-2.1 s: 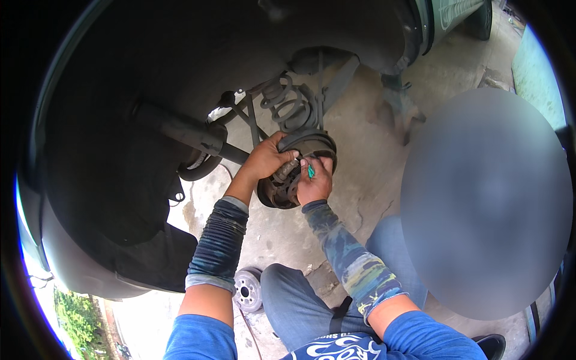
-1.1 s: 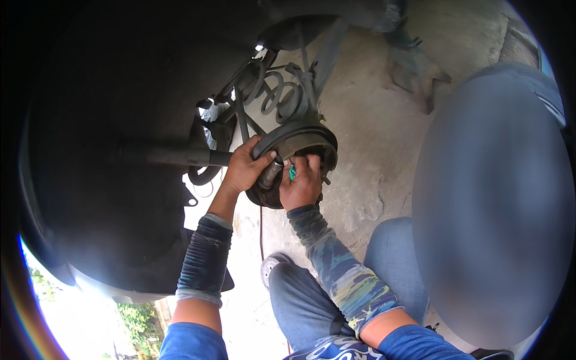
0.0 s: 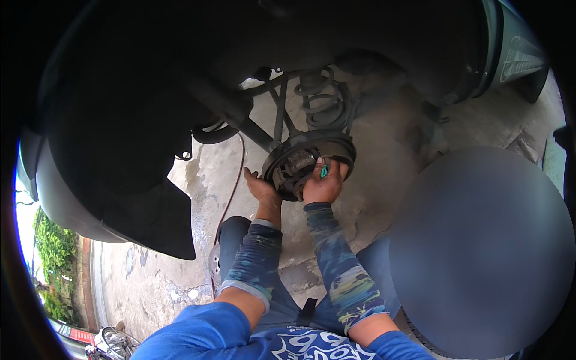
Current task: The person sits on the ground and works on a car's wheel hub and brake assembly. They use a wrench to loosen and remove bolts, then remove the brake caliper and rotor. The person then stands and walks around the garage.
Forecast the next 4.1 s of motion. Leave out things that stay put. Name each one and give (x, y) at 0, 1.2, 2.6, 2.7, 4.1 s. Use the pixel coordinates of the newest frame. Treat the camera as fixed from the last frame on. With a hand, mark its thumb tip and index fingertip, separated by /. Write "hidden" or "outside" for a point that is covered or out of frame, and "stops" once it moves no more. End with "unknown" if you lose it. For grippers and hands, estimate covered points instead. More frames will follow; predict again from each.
left hand: (243, 169)/(259, 168) (243, 165)/(266, 169) (329, 149)/(342, 146) (328, 149)/(341, 147) (294, 178)/(268, 151)
right hand: (320, 159)/(328, 159) (317, 161)/(324, 160) (345, 159)/(346, 156) (344, 160)/(346, 156) (321, 170)/(329, 162)

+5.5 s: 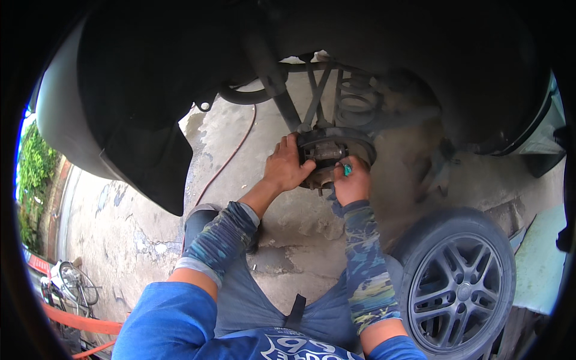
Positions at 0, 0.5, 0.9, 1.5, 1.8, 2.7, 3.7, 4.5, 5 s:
small green-handled tool: (347, 169) (348, 169) (361, 166) (353, 163) (353, 162) (355, 163) (351, 157) (345, 164) (348, 165)
blue-gray rag: (336, 203) (337, 205) (347, 202) (347, 202) (348, 202) (346, 201) hidden hidden (342, 210)
right hand: (338, 166)/(345, 160) (338, 164)/(344, 158) (350, 160)/(359, 153) (344, 163)/(350, 143) (345, 161)/(350, 144) (348, 158)/(350, 143) (345, 154)/(351, 146) (339, 163)/(349, 155) (342, 161)/(346, 148)

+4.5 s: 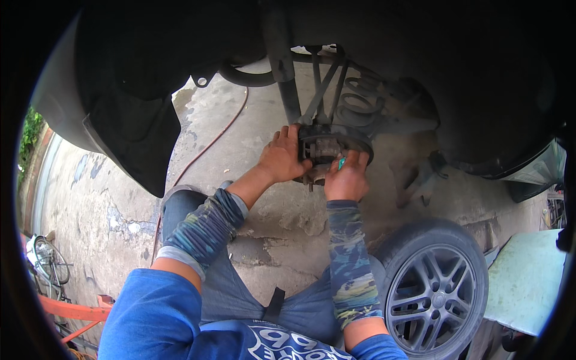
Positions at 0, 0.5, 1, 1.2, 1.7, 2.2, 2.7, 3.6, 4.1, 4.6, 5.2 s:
small green-handled tool: (341, 163) (344, 164) (357, 173) (346, 179) (361, 175) hidden hidden (265, 150) (264, 176) (269, 180) (269, 185)
blue-gray rag: hidden (332, 209) (348, 209) (343, 217) (349, 214) (294, 159) (323, 160) (265, 120) (277, 146) hidden hidden
left hand: (306, 162)/(295, 126) (307, 161)/(294, 125) (303, 162)/(294, 124) (304, 161)/(295, 124) (308, 160)/(295, 119) (287, 121)/(303, 135) (330, 177)/(334, 156) (270, 123)/(267, 111) (279, 154)/(276, 140) (284, 159)/(278, 139) (286, 162)/(278, 142)
right hand: (335, 161)/(347, 155) (338, 160)/(344, 147) (348, 170)/(350, 158) (335, 178)/(346, 156) (349, 171)/(345, 160) (287, 165)/(301, 136) (315, 166)/(310, 146) (313, 179)/(316, 178) (311, 187)/(314, 187) stops

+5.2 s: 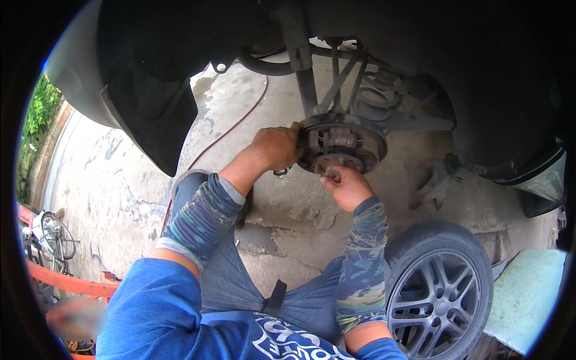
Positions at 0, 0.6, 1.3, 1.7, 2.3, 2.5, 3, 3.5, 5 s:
left hand: (299, 150)/(292, 130) (301, 153)/(293, 128) (304, 156)/(292, 126) (304, 156)/(292, 126) (304, 157)/(293, 127) (304, 157)/(293, 127) (305, 158)/(293, 128) (307, 152)/(300, 129) (349, 135)/(356, 124)
right hand: (322, 179)/(327, 179) (323, 180)/(328, 177) (323, 179)/(327, 178) (323, 178)/(325, 179) (324, 176)/(326, 177) (325, 177)/(326, 178) (326, 176)/(327, 177) (327, 170)/(326, 177) (358, 146)/(349, 137)

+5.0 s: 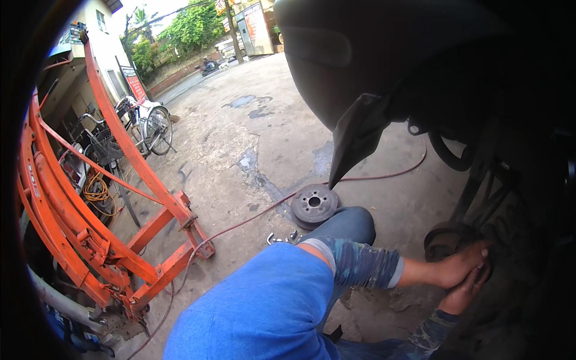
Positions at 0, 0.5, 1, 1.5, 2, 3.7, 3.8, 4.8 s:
small green-handled tool: hidden (469, 279) (469, 273) (469, 266) hidden hidden hidden hidden
blue-gray rag: hidden (453, 287) (469, 239) (481, 267) (462, 268) (460, 262) (462, 264) (481, 279)
left hand: (483, 254)/(488, 247) (487, 270)/(495, 249) (480, 208)/(476, 222) (480, 277)/(496, 243) (481, 265)/(480, 258) (345, 226)/(349, 214) (384, 272)/(388, 250) (377, 333)/(375, 326)
right hand: (481, 265)/(478, 253) (480, 275)/(480, 256) (493, 282)/(482, 242) (478, 266)/(473, 246) (470, 255)/(464, 250) (470, 260)/(483, 252) (472, 263)/(485, 255) (477, 273)/(488, 268)

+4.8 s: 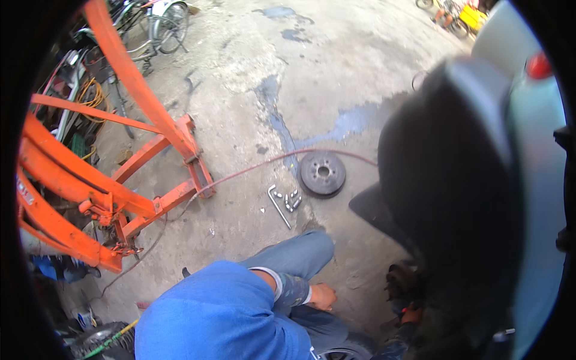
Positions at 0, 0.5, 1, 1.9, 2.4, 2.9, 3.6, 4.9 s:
small green-handled tool: hidden hidden hidden hidden outside outside (428, 7) (517, 65)
blue-gray rag: (411, 306) (332, 285) (277, 237) (258, 7) outside outside (438, 3) (519, 69)
left hand: (333, 310)/(333, 302) (343, 265)/(339, 278) (285, 223)/(271, 219) outside/(255, 14) outside outside (434, 4)/(429, 7) (519, 64)/(519, 70)
right hand: (412, 301)/(421, 302) (315, 294)/(321, 279) (317, 256)/(292, 251) outside outside outside (449, 3)/(447, 5) (520, 70)/(516, 69)

